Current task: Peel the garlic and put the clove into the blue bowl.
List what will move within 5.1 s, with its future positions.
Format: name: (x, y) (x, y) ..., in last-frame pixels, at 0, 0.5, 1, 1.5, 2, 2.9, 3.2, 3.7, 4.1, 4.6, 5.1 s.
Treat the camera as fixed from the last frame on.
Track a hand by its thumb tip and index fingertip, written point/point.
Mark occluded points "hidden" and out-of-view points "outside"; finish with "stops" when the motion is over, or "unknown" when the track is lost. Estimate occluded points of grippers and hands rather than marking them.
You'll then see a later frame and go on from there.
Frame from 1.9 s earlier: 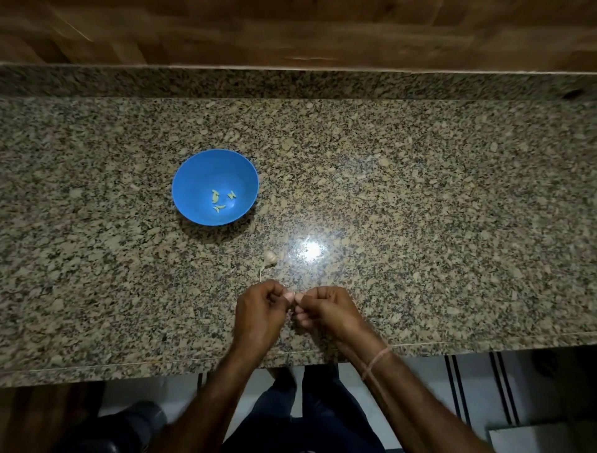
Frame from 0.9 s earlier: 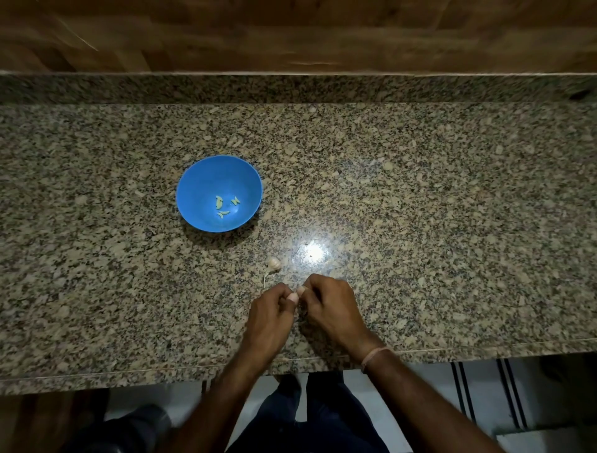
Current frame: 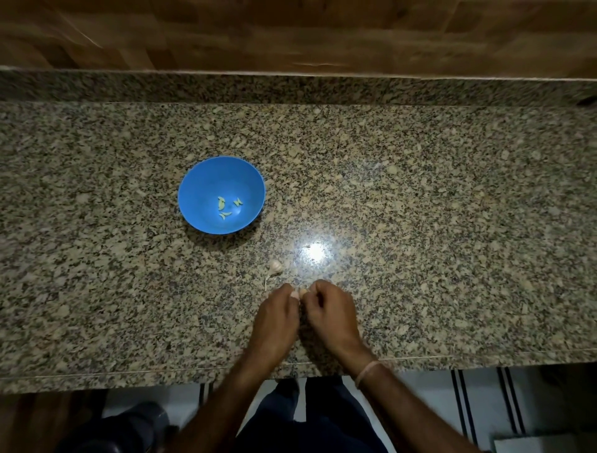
garlic clove: (300, 292) (298, 291) (299, 293) (299, 290) (301, 290) (297, 287) (303, 290) (304, 291) (300, 287) (284, 291) (268, 296)
left hand: (295, 291)/(296, 303) (288, 291)/(292, 305) (292, 289)/(298, 310) (292, 290)/(300, 298) (297, 291)/(302, 299) (295, 283)/(296, 300) (299, 286)/(303, 301) (296, 288)/(302, 303) (291, 283)/(294, 295) (290, 291)/(296, 286) (271, 291)/(271, 288)
right hand: (308, 289)/(309, 303) (305, 286)/(310, 303) (307, 287)/(314, 303) (306, 291)/(303, 298) (308, 293)/(310, 300) (320, 290)/(312, 281) (311, 287)/(306, 287) (310, 290)/(308, 284) (310, 299)/(309, 287) (317, 288)/(316, 282) (298, 290)/(297, 284)

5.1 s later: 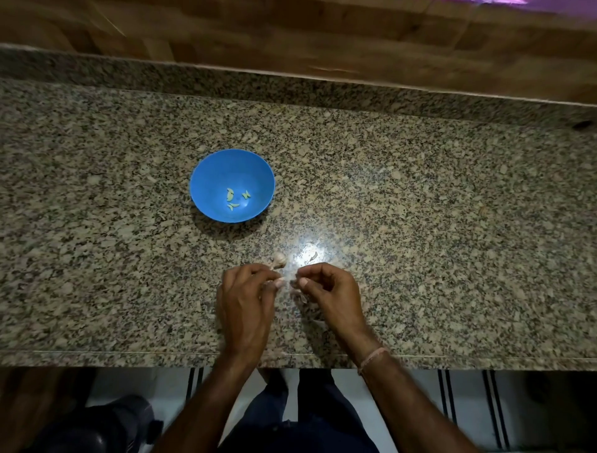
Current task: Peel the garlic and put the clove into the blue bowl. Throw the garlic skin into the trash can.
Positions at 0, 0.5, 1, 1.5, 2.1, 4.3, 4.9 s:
garlic clove: (272, 286) (256, 289) (256, 289) (256, 289) (256, 289) hidden hidden
garlic skin scraps: (295, 296) (295, 296) (307, 303) hidden hidden hidden hidden
left hand: (276, 280)/(276, 278) (330, 337)/(319, 312) (303, 312)/(305, 314) (304, 300)/(308, 287) (293, 296)/(305, 297) outside outside
right hand: (302, 282)/(301, 276) (346, 310)/(338, 300) (338, 301)/(333, 292) (334, 280)/(329, 264) (318, 263)/(314, 261) outside outside

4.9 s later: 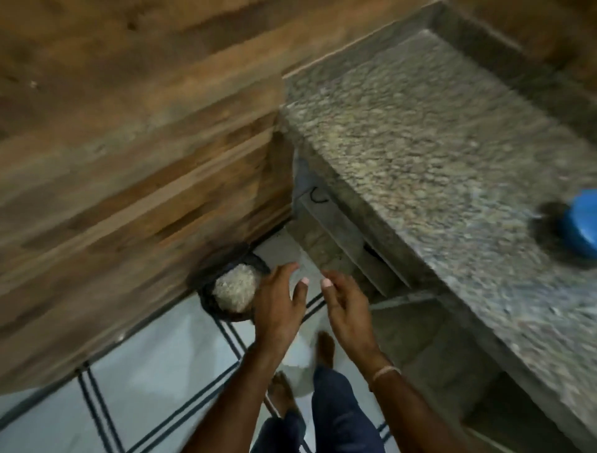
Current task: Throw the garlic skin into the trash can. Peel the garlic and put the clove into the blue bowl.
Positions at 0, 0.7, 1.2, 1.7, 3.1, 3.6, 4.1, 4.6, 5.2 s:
garlic bulb with stem: (596, 311) (596, 311) (596, 311) (596, 311) outside outside outside outside (594, 306)
left hand: (305, 279)/(300, 266) (549, 319)/(556, 299) (575, 295)/(589, 299) outside outside outside outside outside outside
right hand: (325, 281)/(319, 274) outside outside outside outside outside outside outside outside

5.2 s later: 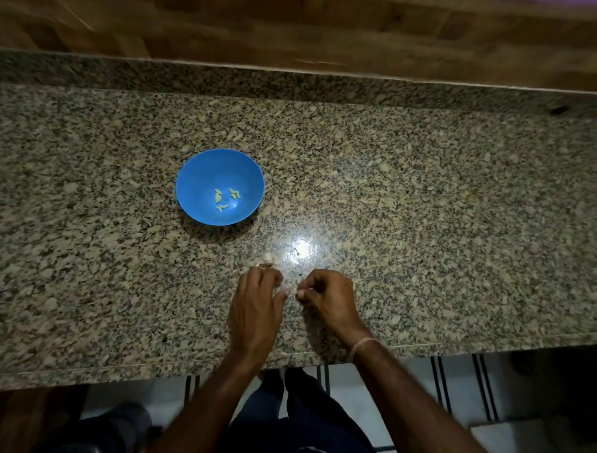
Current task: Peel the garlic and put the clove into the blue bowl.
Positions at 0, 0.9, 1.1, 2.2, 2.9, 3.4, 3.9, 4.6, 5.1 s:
garlic clove: (299, 294) (294, 288) (294, 283) (295, 288) stops
left hand: (286, 291)/(280, 282) (291, 282)/(294, 288) (291, 280)/(295, 286) (291, 283)/(292, 295) (288, 284)/(290, 295) (284, 279)/(285, 293) (293, 279)/(291, 292) (294, 275)/(295, 301) (296, 288)/(301, 297)
right hand: (299, 294)/(301, 293) (294, 296)/(295, 293) (292, 288)/(297, 287) (297, 292)/(297, 300) (302, 283)/(305, 300) (299, 284)/(301, 301) (296, 284)/(306, 297) (300, 286)/(310, 294) (302, 285)/(313, 293)

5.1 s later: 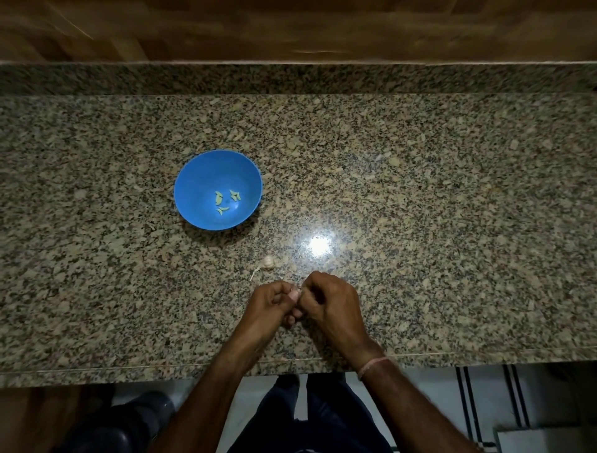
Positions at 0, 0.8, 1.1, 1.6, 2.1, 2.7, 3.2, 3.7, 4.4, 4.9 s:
garlic clove: (298, 292) (295, 281) (296, 286) (299, 288) (300, 288) (298, 285) (298, 283) (295, 286) (296, 286) (292, 290)
left hand: (296, 293)/(302, 302) (293, 280)/(298, 282) (298, 281)/(302, 291) (293, 285)/(298, 294) (294, 286)/(297, 300) (292, 280)/(299, 293) (292, 279)/(293, 293) (291, 282)/(299, 287) (294, 285)/(294, 283) (293, 293)/(295, 298)
right hand: (302, 290)/(312, 299) (299, 283)/(297, 274) (301, 288)/(299, 283) (302, 289)/(301, 286) (303, 287)/(303, 291) (300, 283)/(301, 290) (302, 281)/(297, 278) (297, 289)/(297, 284) (304, 290)/(298, 280) (302, 293)/(295, 286)

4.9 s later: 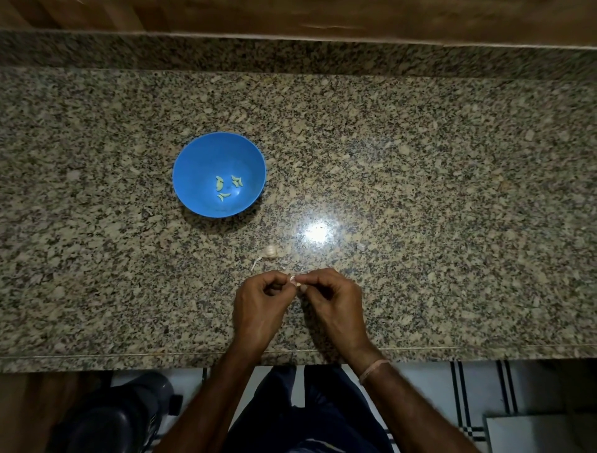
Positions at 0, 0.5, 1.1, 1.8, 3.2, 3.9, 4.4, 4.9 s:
garlic clove: (295, 281) (300, 282) (300, 280) (302, 275) (302, 275) (300, 278) (302, 276) (312, 278)
left hand: (296, 284)/(298, 289) (300, 280)/(305, 284) (300, 281)/(300, 292) (296, 278)/(300, 269) (297, 272)/(301, 274) (293, 272)/(300, 278) (291, 272)/(295, 278) (304, 270)/(302, 266)
right hand: (305, 285)/(298, 277) (305, 283)/(302, 279) (306, 282)/(303, 276) (303, 281)/(302, 278) (303, 280)/(305, 276) (306, 281)/(300, 275) (309, 280)/(302, 277) (317, 273)/(310, 273)

